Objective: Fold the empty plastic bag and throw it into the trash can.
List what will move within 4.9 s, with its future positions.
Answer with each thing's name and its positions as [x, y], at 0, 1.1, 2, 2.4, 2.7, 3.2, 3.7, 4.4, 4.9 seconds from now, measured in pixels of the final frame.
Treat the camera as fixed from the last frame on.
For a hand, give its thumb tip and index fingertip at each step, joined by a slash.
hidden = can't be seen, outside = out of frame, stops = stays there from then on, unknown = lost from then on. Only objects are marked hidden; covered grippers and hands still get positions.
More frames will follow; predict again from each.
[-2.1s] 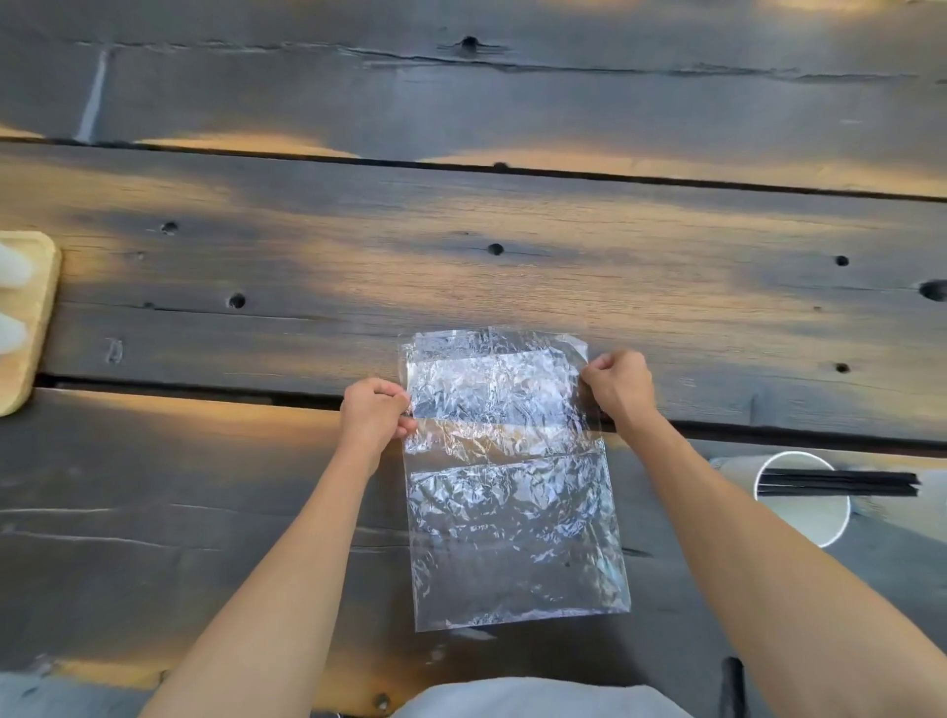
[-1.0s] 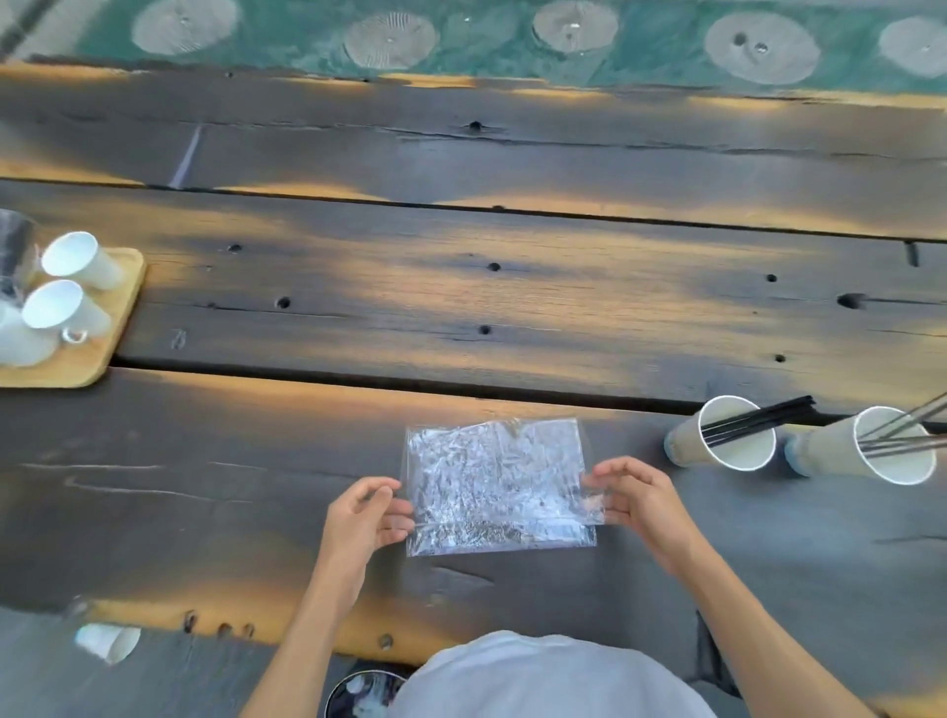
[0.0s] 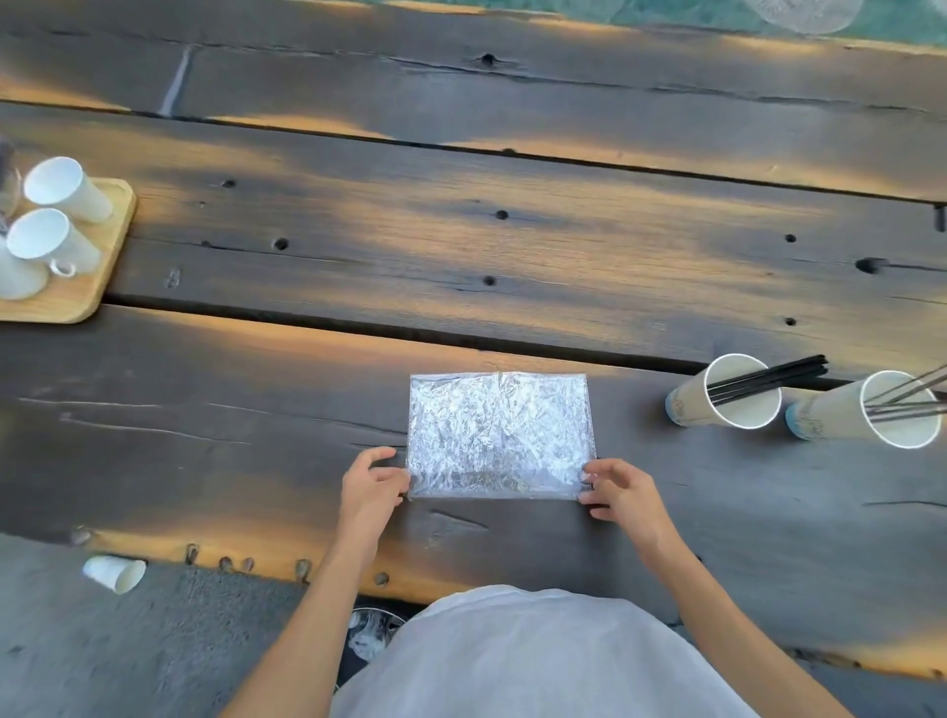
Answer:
clear plastic bag: [500, 437] [500, 435] [498, 432] [498, 433] [500, 431] [501, 429] [499, 422] [516, 453] [491, 399]
left hand: [405, 475]/[395, 452] [407, 466]/[422, 456] [456, 443]/[464, 433] [482, 405]/[492, 397] [423, 394]/[432, 389] [446, 375]/[447, 373] [456, 358]/[464, 349] [532, 356]/[546, 341] [474, 310]/[477, 285]
right hand: [596, 492]/[583, 473] [598, 483]/[581, 481] [533, 437]/[520, 440] [512, 398]/[500, 398] [580, 390]/[562, 392] [559, 364]/[542, 368] [582, 404]/[597, 404] [560, 394]/[574, 364] [560, 351]/[553, 343]

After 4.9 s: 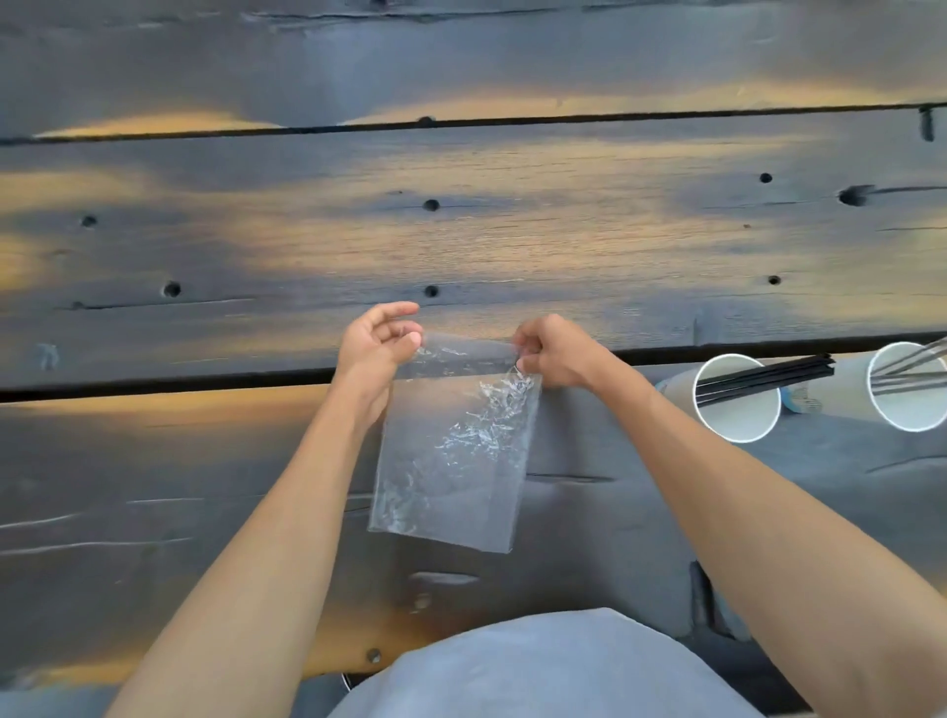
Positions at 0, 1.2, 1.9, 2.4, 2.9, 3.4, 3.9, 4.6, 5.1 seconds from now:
clear plastic bag: [456, 441] [485, 445] [492, 514] [488, 519] [498, 487] [498, 486] [497, 486] [497, 490] [491, 495]
left hand: [416, 341]/[414, 312] [414, 432]/[419, 421] [421, 460]/[420, 454] [414, 437]/[439, 448] [437, 443]/[446, 451] [427, 447]/[433, 436] [430, 466]/[424, 435] [423, 488]/[421, 455] [433, 508]/[439, 489]
right hand: [525, 366]/[516, 357] [511, 342]/[511, 344] [582, 471]/[555, 460] [568, 457]/[553, 461] [551, 444]/[556, 446] [565, 427]/[545, 429] [556, 427]/[547, 433] [561, 445]/[540, 444] [549, 474]/[526, 470]

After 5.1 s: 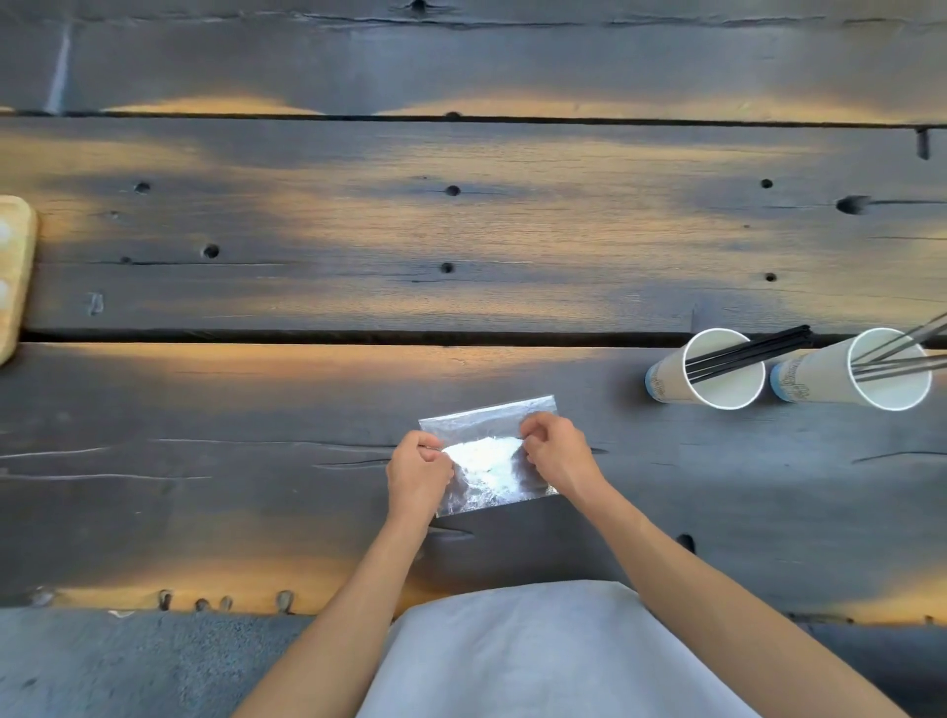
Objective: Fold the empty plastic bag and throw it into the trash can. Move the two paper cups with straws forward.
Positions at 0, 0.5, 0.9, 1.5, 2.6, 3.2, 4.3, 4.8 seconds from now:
clear plastic bag: [490, 456] [491, 462] [497, 458] [481, 467] [408, 682] [403, 622] outside hidden
left hand: [435, 465]/[441, 448] [438, 461]/[425, 468] [437, 462]/[435, 463] [434, 507]/[439, 523] outside [428, 661]/[427, 661] outside [352, 704]/outside
right hand: [546, 440]/[525, 436] [562, 451]/[567, 439] [562, 454]/[555, 453] [529, 434]/[538, 444] [375, 667]/[372, 689] [369, 612]/[367, 621] outside [403, 639]/[416, 487]

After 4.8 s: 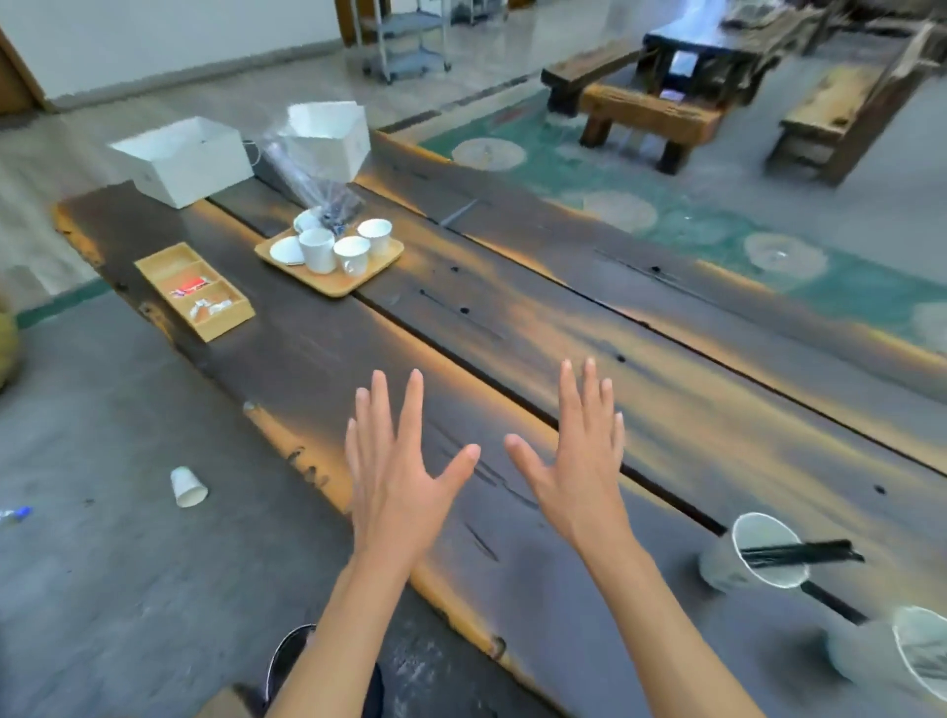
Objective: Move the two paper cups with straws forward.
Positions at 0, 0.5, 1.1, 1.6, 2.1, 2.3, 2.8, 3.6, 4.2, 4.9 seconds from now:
paper cup with black straws: [755, 557] [755, 557] [755, 557] [755, 557] [752, 551] [752, 551] [760, 548] [807, 413] [810, 343] [811, 346]
paper cup with wrapped straws: [895, 656] [895, 656] [895, 656] [895, 656] [908, 657] [909, 660] [913, 658] outside [922, 396] [894, 394]
left hand: [472, 441]/[409, 371] [840, 514]/[789, 405] [943, 564]/[892, 448] [775, 609]/[704, 517] [798, 602]/[731, 524] [799, 598]/[736, 525] [794, 590]/[759, 527] [829, 443]/[810, 401] [830, 361]/[808, 328] [826, 368]/[812, 331]
right hand: [511, 433]/[571, 361] [900, 528]/outside outside [928, 708]/outside [897, 673]/outside [883, 665]/[946, 657] [881, 648]/[946, 650] [927, 489]/outside [909, 381]/[945, 382] [875, 387]/[922, 378]

